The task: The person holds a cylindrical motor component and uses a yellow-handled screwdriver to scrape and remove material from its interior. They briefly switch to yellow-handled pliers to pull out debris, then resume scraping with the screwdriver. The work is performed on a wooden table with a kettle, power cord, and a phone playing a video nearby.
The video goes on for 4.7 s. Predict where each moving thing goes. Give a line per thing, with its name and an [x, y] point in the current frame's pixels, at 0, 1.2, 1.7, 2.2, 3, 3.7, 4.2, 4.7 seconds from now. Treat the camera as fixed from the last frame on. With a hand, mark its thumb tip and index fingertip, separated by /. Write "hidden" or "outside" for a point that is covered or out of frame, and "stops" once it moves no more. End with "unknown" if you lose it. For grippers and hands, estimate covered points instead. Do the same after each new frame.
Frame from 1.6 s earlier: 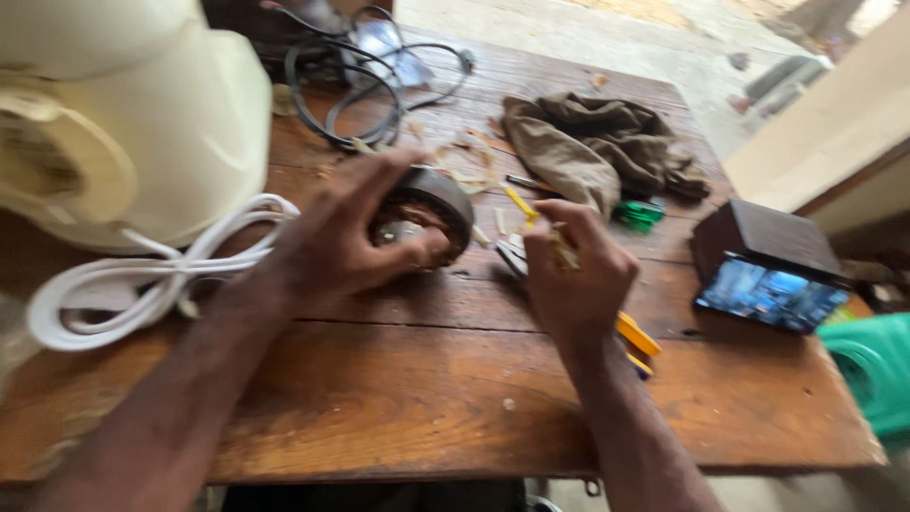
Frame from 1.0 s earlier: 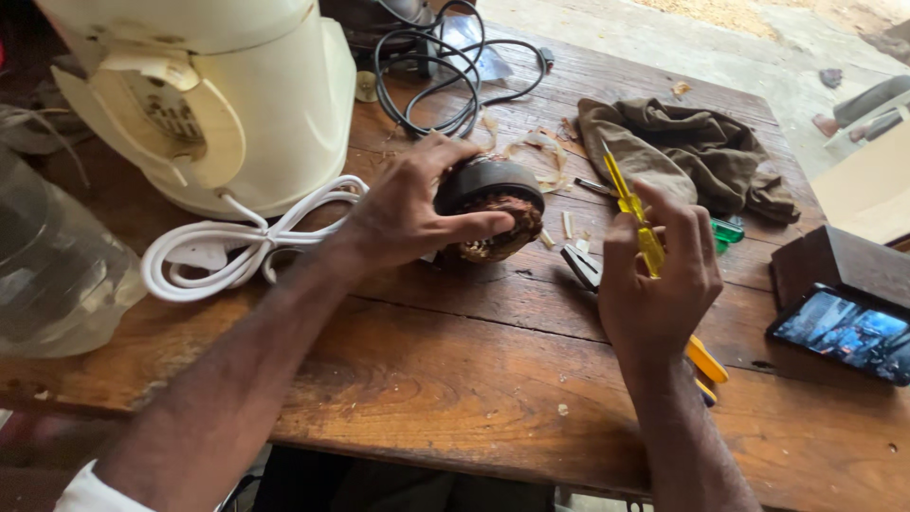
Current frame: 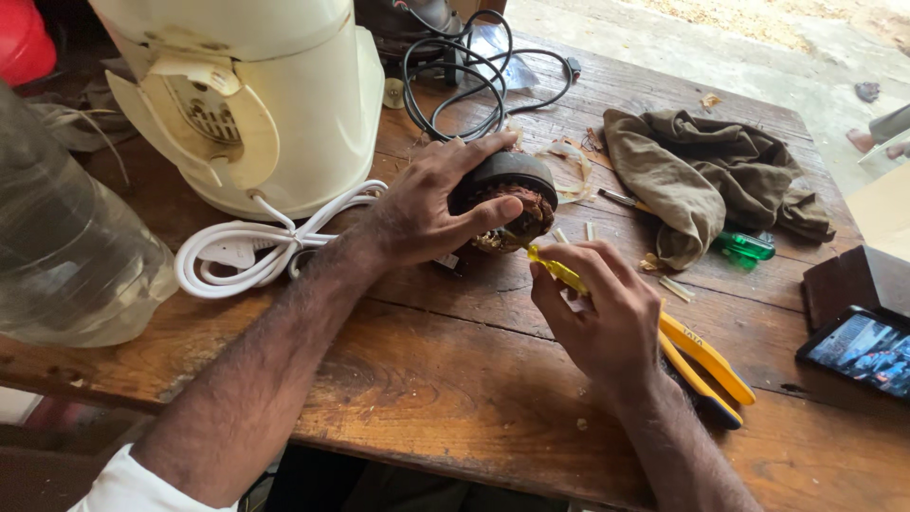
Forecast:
yellow-handled screwdriver: [552, 265] [541, 256] [564, 261] stops
left hand: [513, 214]/[506, 140] [508, 210]/[499, 142] [499, 219]/[495, 141] [499, 250]/[496, 141] [492, 267]/[502, 140] stops
right hand: [535, 269]/[546, 251] [534, 268]/[543, 251] [553, 264]/[566, 255] stops

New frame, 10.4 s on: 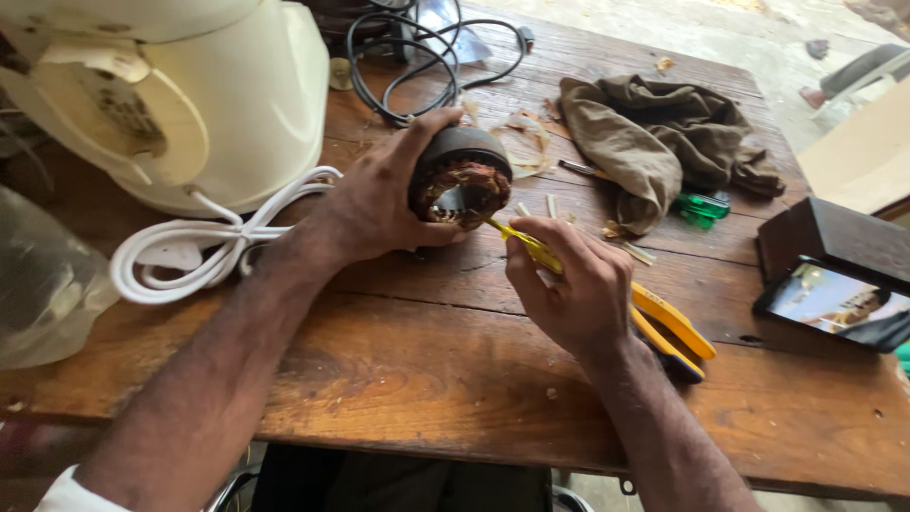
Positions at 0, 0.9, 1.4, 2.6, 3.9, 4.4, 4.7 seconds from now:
yellow-handled screwdriver: [520, 240] [484, 246] [464, 236] [484, 234] stops
left hand: [464, 239]/[460, 116] [466, 241]/[460, 111] [454, 242]/[457, 116] [455, 213]/[456, 110] [450, 222]/[455, 114] [446, 199]/[427, 100] [430, 185]/[428, 103]
right hand: [514, 240]/[518, 222] [483, 258]/[483, 234] [478, 261]/[478, 230] [488, 247]/[489, 223] stops

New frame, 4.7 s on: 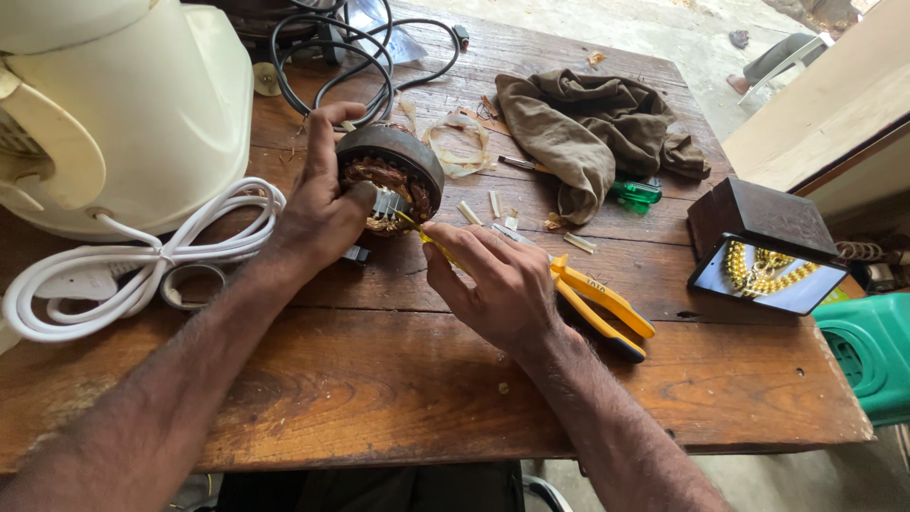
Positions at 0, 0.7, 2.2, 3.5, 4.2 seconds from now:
cylindrical motor stator with copper windings: [390, 179] [396, 178] [407, 174] [397, 166] [415, 182]
yellow-handled screwdriver: [427, 236] [428, 237] [399, 227] [436, 219] [441, 224]
left hand: [368, 189]/[358, 107] [405, 187]/[371, 124] [418, 228]/[378, 120] [393, 197]/[364, 113] [402, 205]/[385, 126]
right hand: [430, 250]/[427, 227] [431, 249]/[430, 228] [420, 263]/[410, 239] [442, 236]/[440, 210] [442, 236]/[445, 211]

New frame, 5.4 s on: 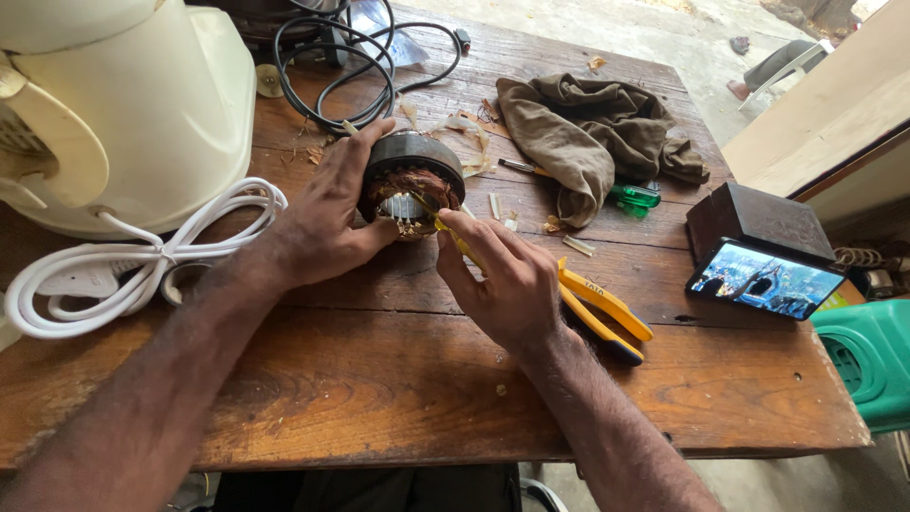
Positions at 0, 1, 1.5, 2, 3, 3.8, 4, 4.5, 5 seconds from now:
cylindrical motor stator with copper windings: [412, 182] [406, 184] [414, 182] [431, 183] [429, 181] [430, 180] [427, 172] stops
yellow-handled screwdriver: [445, 228] [441, 232] [442, 233] [467, 229] [464, 245] [447, 251] [449, 250] [463, 245] [451, 244]
left hand: [396, 223]/[392, 120] [391, 242]/[376, 104] [392, 237]/[376, 104] [357, 157]/[377, 124] [439, 241]/[421, 128] [438, 236]/[423, 126] [436, 235]/[419, 122] [437, 230]/[419, 121] [445, 225]/[428, 125]
right hand: [444, 239]/[447, 213] [438, 246]/[441, 216] [441, 245]/[443, 217] [458, 230]/[461, 207] [464, 249]/[464, 233] [445, 281]/[451, 260] [445, 272]/[449, 253] [453, 248]/[458, 223] [454, 254]/[453, 228]

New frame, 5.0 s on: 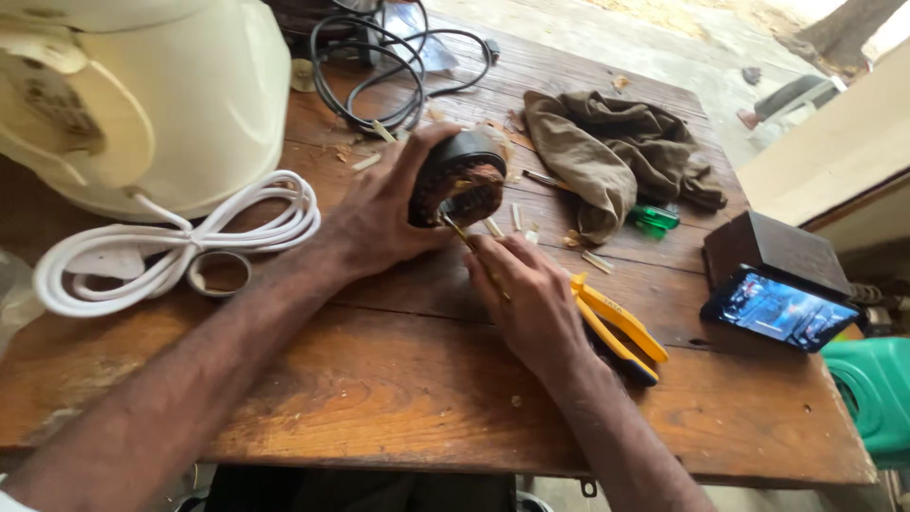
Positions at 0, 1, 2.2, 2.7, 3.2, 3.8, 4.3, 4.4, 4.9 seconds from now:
left hand: [465, 232]/[460, 133] [456, 242]/[450, 129] [454, 238]/[436, 125] [462, 236]/[440, 127] [457, 236]/[439, 127] [455, 232]/[435, 126] stops

